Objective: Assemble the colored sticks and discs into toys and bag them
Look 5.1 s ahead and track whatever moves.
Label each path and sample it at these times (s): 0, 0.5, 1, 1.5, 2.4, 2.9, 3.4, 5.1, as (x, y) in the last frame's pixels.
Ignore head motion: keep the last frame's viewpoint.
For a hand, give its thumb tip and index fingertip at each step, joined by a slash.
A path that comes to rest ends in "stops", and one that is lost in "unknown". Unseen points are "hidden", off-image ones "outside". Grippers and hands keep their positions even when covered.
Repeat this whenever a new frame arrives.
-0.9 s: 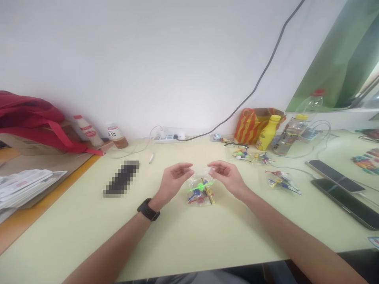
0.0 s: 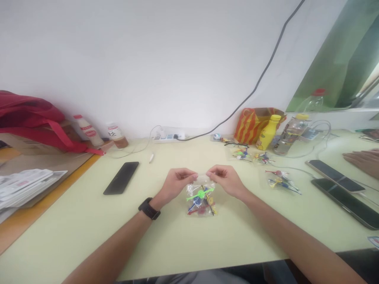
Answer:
clear plastic zip bag: (201, 197) (201, 194) (200, 192) (199, 191) (199, 188) (201, 187) (202, 197) (206, 194)
green plastic stick: (201, 194) (201, 191) (200, 187) (199, 186) (199, 182) (200, 183) (201, 191) (207, 186)
green plastic disc: (201, 194) (201, 191) (200, 187) (199, 186) (199, 182) (200, 183) (201, 191) (207, 186)
right hand: (206, 174)/(207, 178) (207, 176)/(207, 176) (209, 174)/(207, 174) (208, 173)/(206, 173) (208, 173)/(206, 172) (208, 175)/(206, 172) (204, 183)/(203, 185) (213, 178)/(215, 184)

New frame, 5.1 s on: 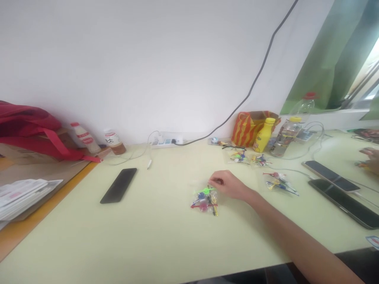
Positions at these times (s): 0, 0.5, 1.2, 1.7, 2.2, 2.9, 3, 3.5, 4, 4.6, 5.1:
clear plastic zip bag: (205, 200) (205, 197) (209, 184) (203, 178) (228, 181) (252, 178) stops
right hand: (211, 183)/(214, 189) (215, 182)/(212, 185) (213, 196)/(211, 199) (212, 193)/(203, 184) (218, 190)/(222, 191) (209, 209)/(201, 186) (209, 211)/(201, 186) (205, 211)/(201, 184) unknown

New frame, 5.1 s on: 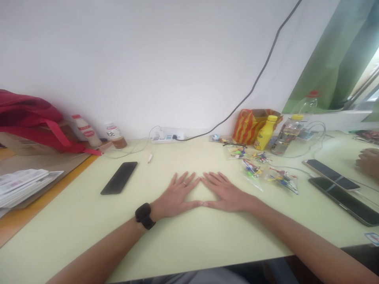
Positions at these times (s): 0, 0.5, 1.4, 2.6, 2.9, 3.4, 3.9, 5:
clear plastic zip bag: (252, 173) (252, 173) (252, 173) (252, 173) (252, 173) (252, 173) (252, 170) (198, 176)

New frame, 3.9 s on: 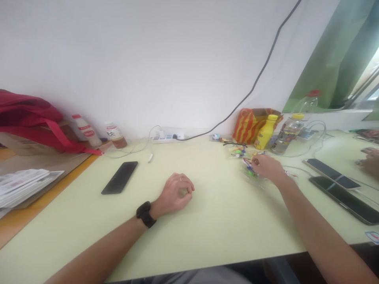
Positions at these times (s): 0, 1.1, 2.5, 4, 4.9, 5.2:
clear plastic zip bag: (252, 169) (198, 175) hidden hidden hidden hidden
blue plastic stick: hidden (201, 171) (175, 198) (178, 168) (187, 169) (187, 169)
blue plastic disc: hidden (200, 170) (175, 197) (177, 165) (172, 168) (174, 164)
red plastic stick: hidden (208, 165) (202, 177) (202, 177) (202, 177) (195, 171)
yellow stick-and-disc toy: hidden (209, 176) (219, 197) stops
left hand: (188, 193)/(188, 199) (193, 179)/(192, 172) (183, 179)/(173, 183) (178, 171)/(176, 166) (174, 171)/(173, 171) (173, 172)/(174, 166)
right hand: (254, 163)/(254, 166) (207, 160)/(209, 164) (209, 152)/(207, 149) (180, 167)/(177, 164) (200, 169)/(194, 170) (200, 174)/(199, 173)

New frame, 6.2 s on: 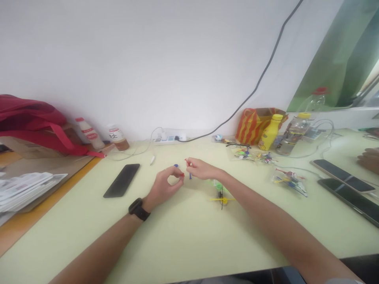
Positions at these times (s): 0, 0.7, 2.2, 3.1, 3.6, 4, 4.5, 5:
red plastic stick: (188, 163) (189, 172) stops
red plastic disc: (181, 177) (180, 166) stops
white plastic stick: hidden (211, 178) (201, 162) (193, 168) stops
white plastic disc: hidden (212, 176) (181, 180) (174, 170) (175, 169) hidden hidden hidden
green plastic stick: (219, 188) (219, 188) (219, 188) (219, 188) (207, 170) (193, 166) (188, 172) (188, 176)
green plastic disc: (219, 186) (219, 186) (219, 186) (219, 186) (204, 174) (192, 165) (186, 171) (186, 174)
left hand: (182, 178)/(182, 177) (183, 180)/(185, 168) (182, 182)/(180, 182) (172, 173)/(173, 172) (173, 172)/(173, 171) (185, 178)/(184, 168) (181, 173)/(183, 173) (183, 177)/(187, 171)
right hand: (188, 170)/(189, 170) (215, 178)/(214, 177) (201, 167)/(199, 165) (209, 182)/(208, 179) (208, 177)/(209, 174) (185, 175)/(192, 169) (184, 173)/(179, 174) (186, 175)/(187, 173)

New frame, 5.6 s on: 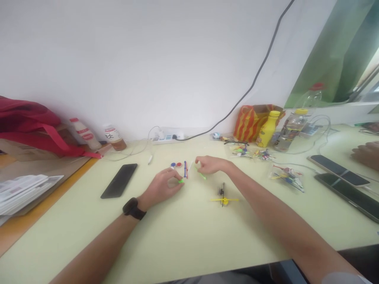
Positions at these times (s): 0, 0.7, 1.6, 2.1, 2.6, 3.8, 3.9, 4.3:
green plastic disc: (181, 181) (179, 170) hidden hidden hidden (179, 169) stops
black plastic stick: (223, 195) (222, 194) (182, 166) (182, 170) (181, 172) (197, 169) stops
black plastic disc: (221, 191) hidden (181, 166) (180, 169) (180, 170) (174, 174) (173, 174) hidden
yellow stick-and-disc toy: (225, 201) (225, 201) (225, 201) (225, 201) (225, 201) (225, 201) (225, 202) (221, 190)
left hand: (181, 183)/(181, 183) (180, 179)/(183, 170) (180, 172)/(181, 166) (180, 173)/(183, 168) (181, 175)/(183, 170) (175, 176)/(177, 175) (176, 175)/(177, 174) (175, 172)/(174, 175)
right hand: (200, 172)/(197, 168) (225, 197)/(218, 191) (180, 165)/(182, 166) (181, 169)/(181, 168) (182, 174)/(181, 169) (220, 195)/(214, 185) (226, 203)/(218, 190) (223, 196)/(221, 188)

